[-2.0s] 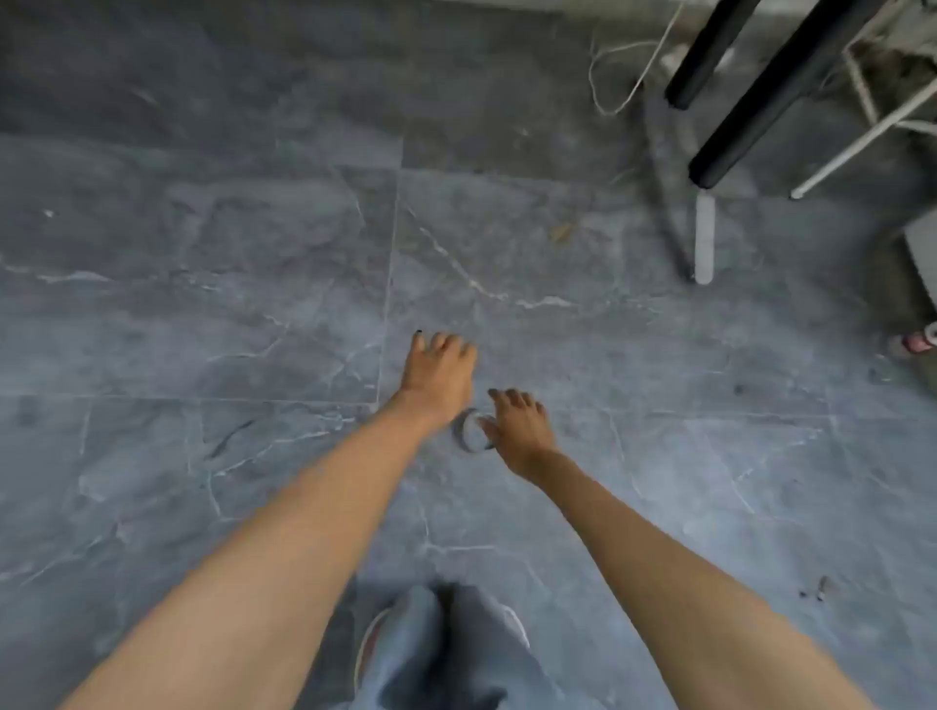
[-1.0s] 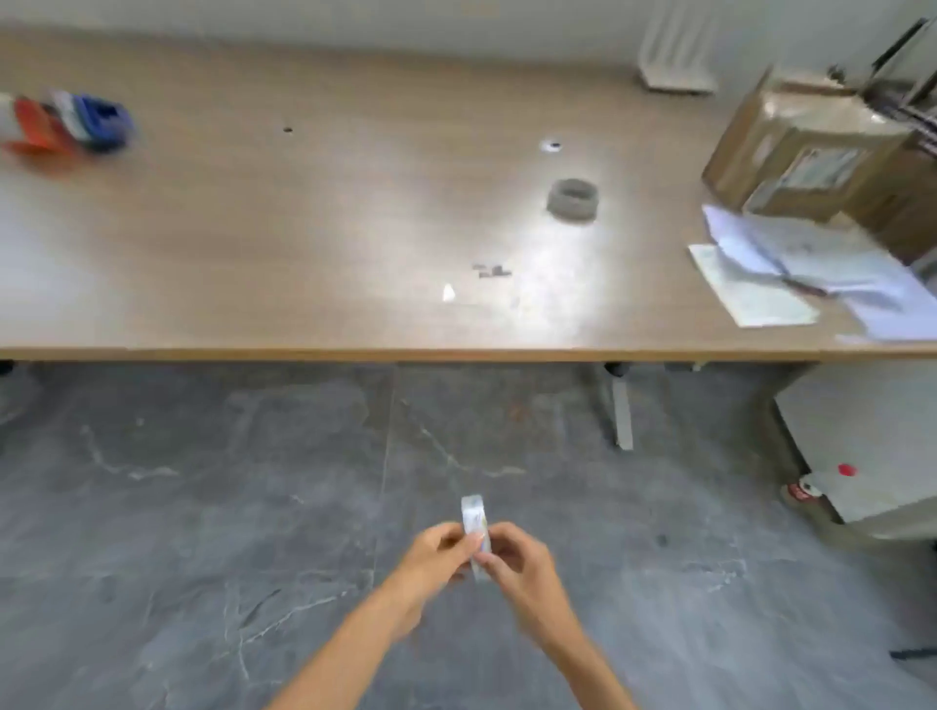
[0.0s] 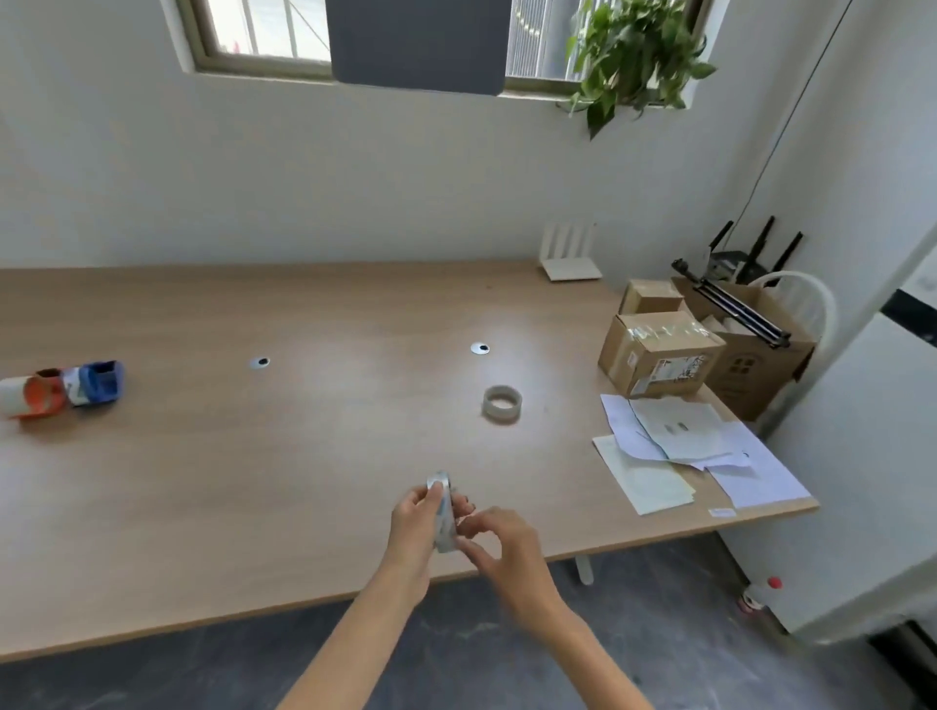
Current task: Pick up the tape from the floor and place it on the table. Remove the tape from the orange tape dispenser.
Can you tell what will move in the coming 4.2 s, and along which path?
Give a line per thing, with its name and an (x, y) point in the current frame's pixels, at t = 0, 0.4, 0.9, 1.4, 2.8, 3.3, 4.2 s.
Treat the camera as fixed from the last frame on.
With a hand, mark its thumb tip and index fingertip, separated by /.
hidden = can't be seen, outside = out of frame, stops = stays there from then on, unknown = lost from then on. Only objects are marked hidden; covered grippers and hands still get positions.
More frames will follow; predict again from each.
clear tape roll with blue print: (442, 512) (426, 420) (442, 374) (440, 371) (168, 383) (78, 376) (157, 388)
grayish clear tape roll: (502, 404) (502, 404) (503, 403) (490, 395) (247, 381) (145, 384) (219, 393)
left hand: (437, 484)/(457, 497) (428, 407)/(430, 411) (444, 371)/(446, 372) (443, 365)/(445, 367) (170, 377)/(175, 374) (79, 377)/(84, 371) (138, 397)/(161, 392)
right hand: (454, 543)/(451, 533) (488, 442)/(486, 445) (509, 404)/(504, 399) (494, 389)/(494, 390) (222, 361)/(229, 366) (113, 369)/(122, 370) (201, 413)/(194, 398)

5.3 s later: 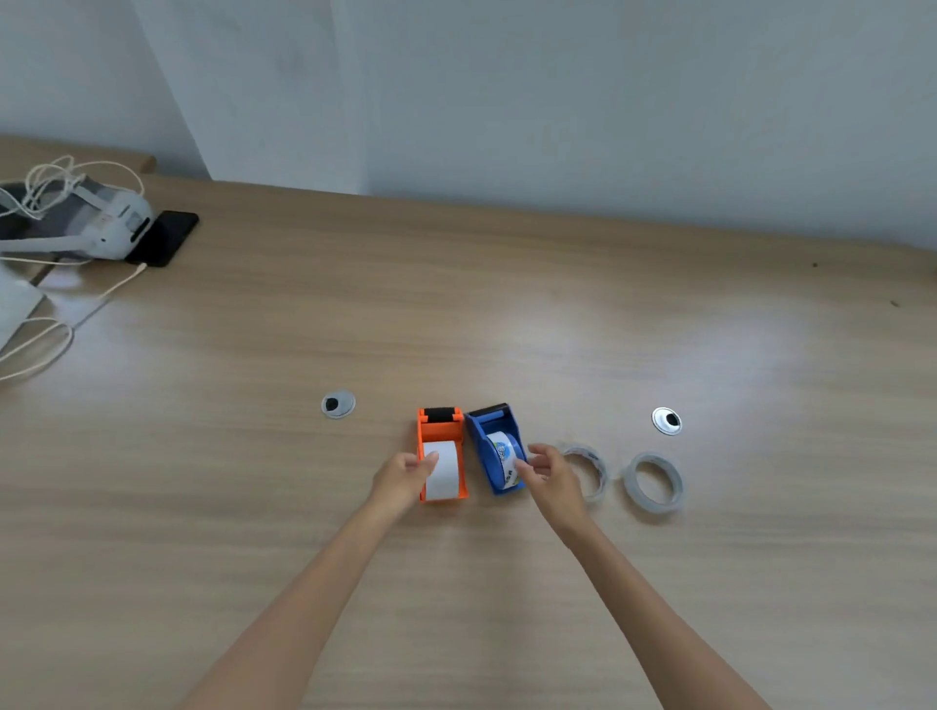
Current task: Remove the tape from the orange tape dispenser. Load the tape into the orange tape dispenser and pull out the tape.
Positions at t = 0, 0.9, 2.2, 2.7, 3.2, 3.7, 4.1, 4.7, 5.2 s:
clear tape roll with blue print: (580, 473) (580, 473) (580, 473) (580, 473) (580, 473) (577, 474) (565, 475) (483, 496) (468, 519)
orange tape dispenser: (441, 454) (440, 459) (395, 461) (427, 476) (427, 469) (431, 483) (432, 485) (455, 476) (467, 489)
wide whitish tape roll: (441, 470) (439, 476) (436, 481) (428, 371) (427, 376) stops
left hand: (434, 451)/(431, 473) (432, 453)/(436, 470) (382, 451)/(398, 462) (424, 463)/(431, 471) (435, 462)/(434, 480) (430, 484)/(441, 498) (435, 486)/(443, 504) (495, 507)/(486, 483) (481, 505)/(489, 492)
right hand: (515, 462)/(523, 452) (503, 455)/(497, 472) (434, 491)/(439, 499) (447, 387)/(424, 373) (440, 387)/(437, 367) (579, 524)/(567, 504) (570, 516)/(571, 502) (486, 549)/(486, 535) (491, 536)/(509, 531)

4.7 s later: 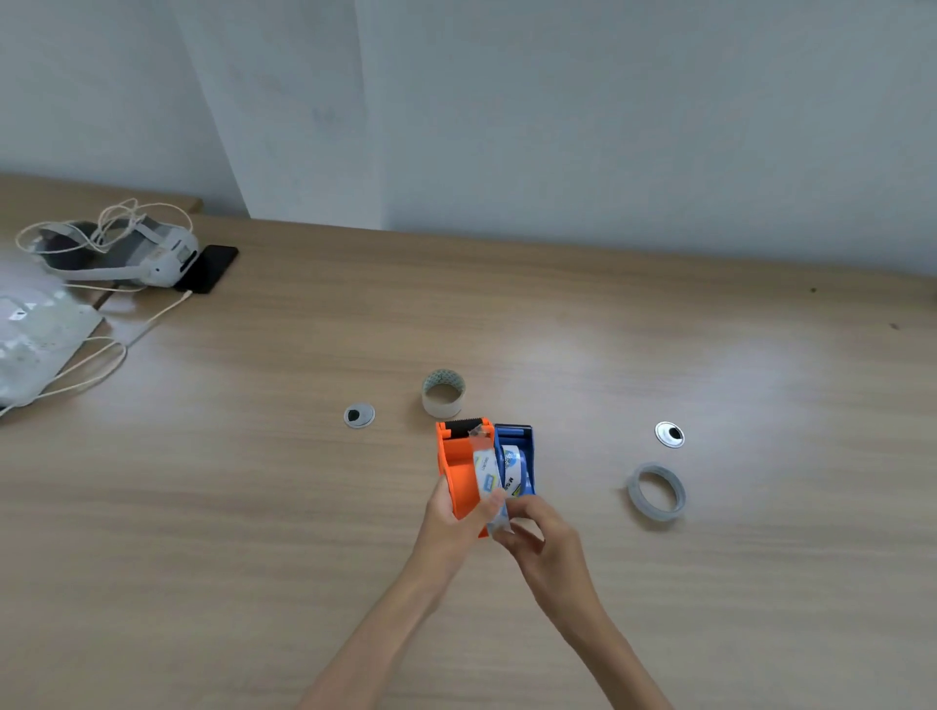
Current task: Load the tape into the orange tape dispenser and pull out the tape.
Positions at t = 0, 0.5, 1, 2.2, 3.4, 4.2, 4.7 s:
clear tape roll with blue print: (492, 486) (479, 504) (501, 538) (504, 514) (519, 517) (497, 496) (496, 477)
orange tape dispenser: (467, 473) (479, 489) (502, 521) (517, 497) (510, 495) (518, 493) (504, 458)
left hand: (502, 491)/(495, 472) (490, 485)/(497, 477) (517, 534)/(520, 509) (519, 493)/(522, 476) (534, 531)/(534, 490) (513, 474)/(508, 516) (510, 453)/(510, 486)
right hand: (495, 532)/(495, 518) (499, 514)/(515, 511) (501, 483)/(486, 494) (509, 487)/(500, 470) (531, 438)/(526, 449) (523, 393)/(517, 403) (525, 374)/(515, 383)

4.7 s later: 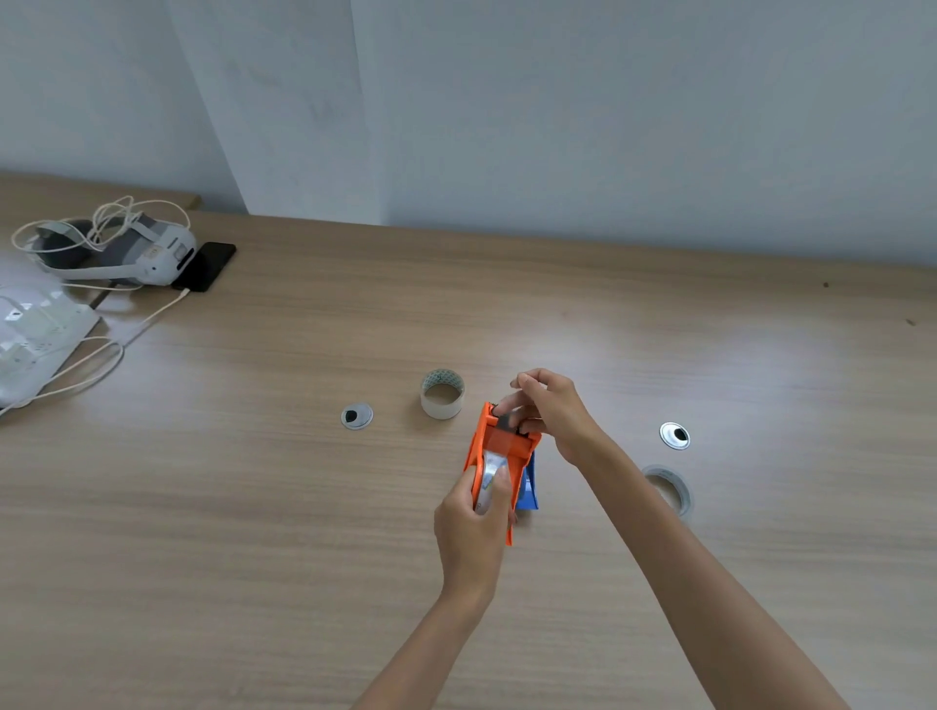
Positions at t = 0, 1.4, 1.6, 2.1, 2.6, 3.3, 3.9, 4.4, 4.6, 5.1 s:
clear tape roll with blue print: (492, 486) (503, 503) (508, 508) (509, 503) (505, 498) (518, 503) (507, 497) stops
orange tape dispenser: (499, 468) (515, 473) (517, 478) (517, 475) (507, 470) (516, 471) (504, 465) stops
left hand: (505, 463)/(504, 498) (515, 502)/(512, 472) (520, 501)/(510, 474) (516, 500)/(512, 473) (513, 493)/(510, 469) (518, 496)/(505, 467) (515, 494)/(514, 475) (515, 494)/(511, 470) (516, 498)/(515, 471) (516, 503)/(522, 480)
right hand: (523, 378)/(513, 388) (550, 375)/(544, 382) (549, 381)/(544, 386) (532, 373)/(525, 383) (514, 400)/(512, 420) (520, 400)/(527, 400) (510, 393)/(508, 400) (499, 410)/(494, 407) (505, 414)/(509, 428) (506, 412)/(507, 412)

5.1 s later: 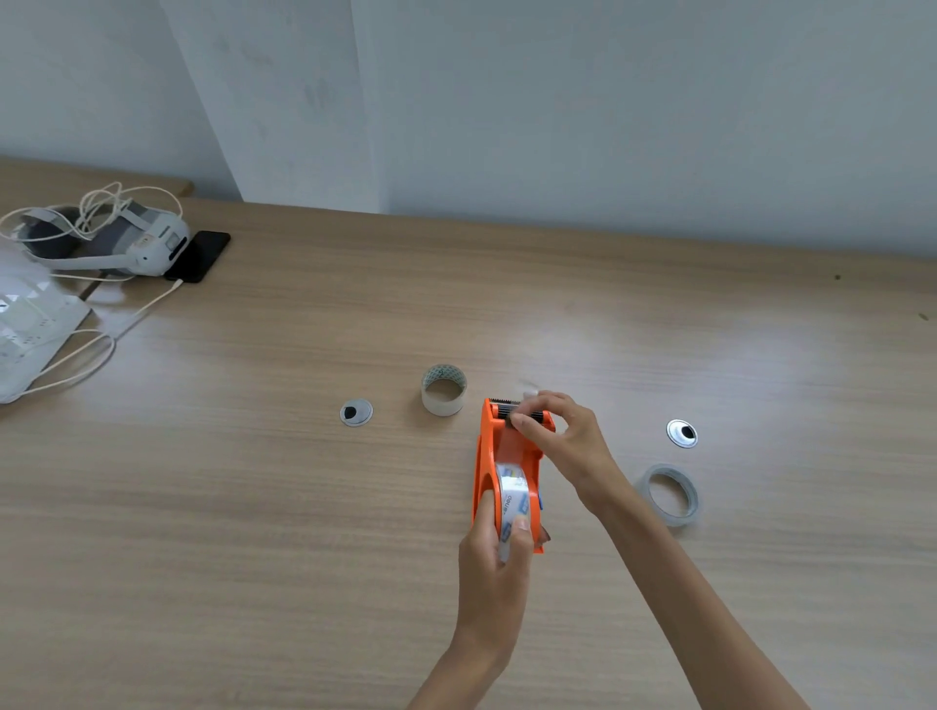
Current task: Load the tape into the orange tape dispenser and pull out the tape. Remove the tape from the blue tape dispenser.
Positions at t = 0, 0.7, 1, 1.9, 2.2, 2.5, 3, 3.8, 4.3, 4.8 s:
clear tape roll with blue print: (514, 508) (524, 507) (515, 509) (488, 513) (476, 517) (448, 508) (427, 471) (424, 476) (421, 492) (421, 492)
orange tape dispenser: (511, 476) (521, 476) (515, 478) (502, 487) (492, 486) (465, 478) (440, 468) (435, 474) stops
left hand: (523, 513)/(529, 488) (525, 505)/(518, 470) (525, 512)/(523, 477) (496, 515)/(507, 514) (485, 521)/(500, 509) (456, 512)/(470, 495) (429, 459)/(442, 478) (425, 463)/(437, 473) (409, 462)/(403, 466) (518, 447)/(518, 464)
right hand: (512, 414)/(513, 415) (512, 403)/(516, 402) (503, 393)/(497, 398) (487, 401)/(483, 399) (469, 415)/(454, 401) (454, 430)/(462, 434) (470, 425)/(420, 443) (446, 472)/(446, 497) (544, 479)/(534, 493) (506, 472)/(520, 476)

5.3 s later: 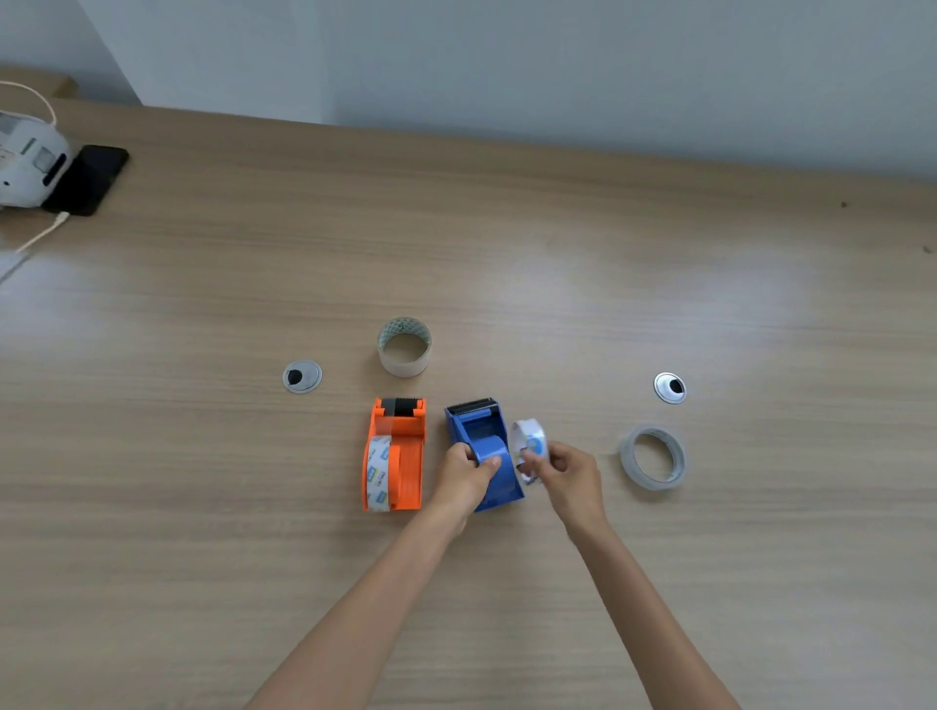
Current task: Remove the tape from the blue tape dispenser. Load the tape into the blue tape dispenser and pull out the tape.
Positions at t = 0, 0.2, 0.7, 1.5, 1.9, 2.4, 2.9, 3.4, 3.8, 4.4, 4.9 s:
grayish clear tape roll: (653, 457) (653, 457) (653, 457) (652, 466) (555, 461) (514, 461) (516, 483) (529, 459) (491, 438) (485, 450) (489, 454)
blue tape dispenser: (485, 452) (475, 455) (469, 451) (474, 452) (483, 442) (478, 449) (484, 446) (444, 440) (456, 424) (473, 434) (488, 439)
thin white and blue tape roll: (529, 449) (574, 397) (486, 347) (481, 356) stops
left hand: (497, 457)/(488, 456) (485, 457)/(479, 455) (470, 465)/(466, 460) (475, 476)/(480, 468) (489, 462)/(496, 464) (488, 443)/(495, 434) (499, 445)/(508, 451) (459, 413)/(472, 432) (505, 427)/(493, 408) (489, 430)/(495, 418) (498, 444)/(511, 440)
right hand: (525, 453)/(523, 463) (566, 395)/(561, 409) (500, 391)/(493, 383) (633, 513)/(637, 498) (567, 481)/(559, 470) (528, 475)/(510, 463) (521, 426)/(524, 448) (550, 393)/(543, 434) (504, 429)/(489, 424) (494, 442)/(491, 434) (496, 409)/(491, 415)

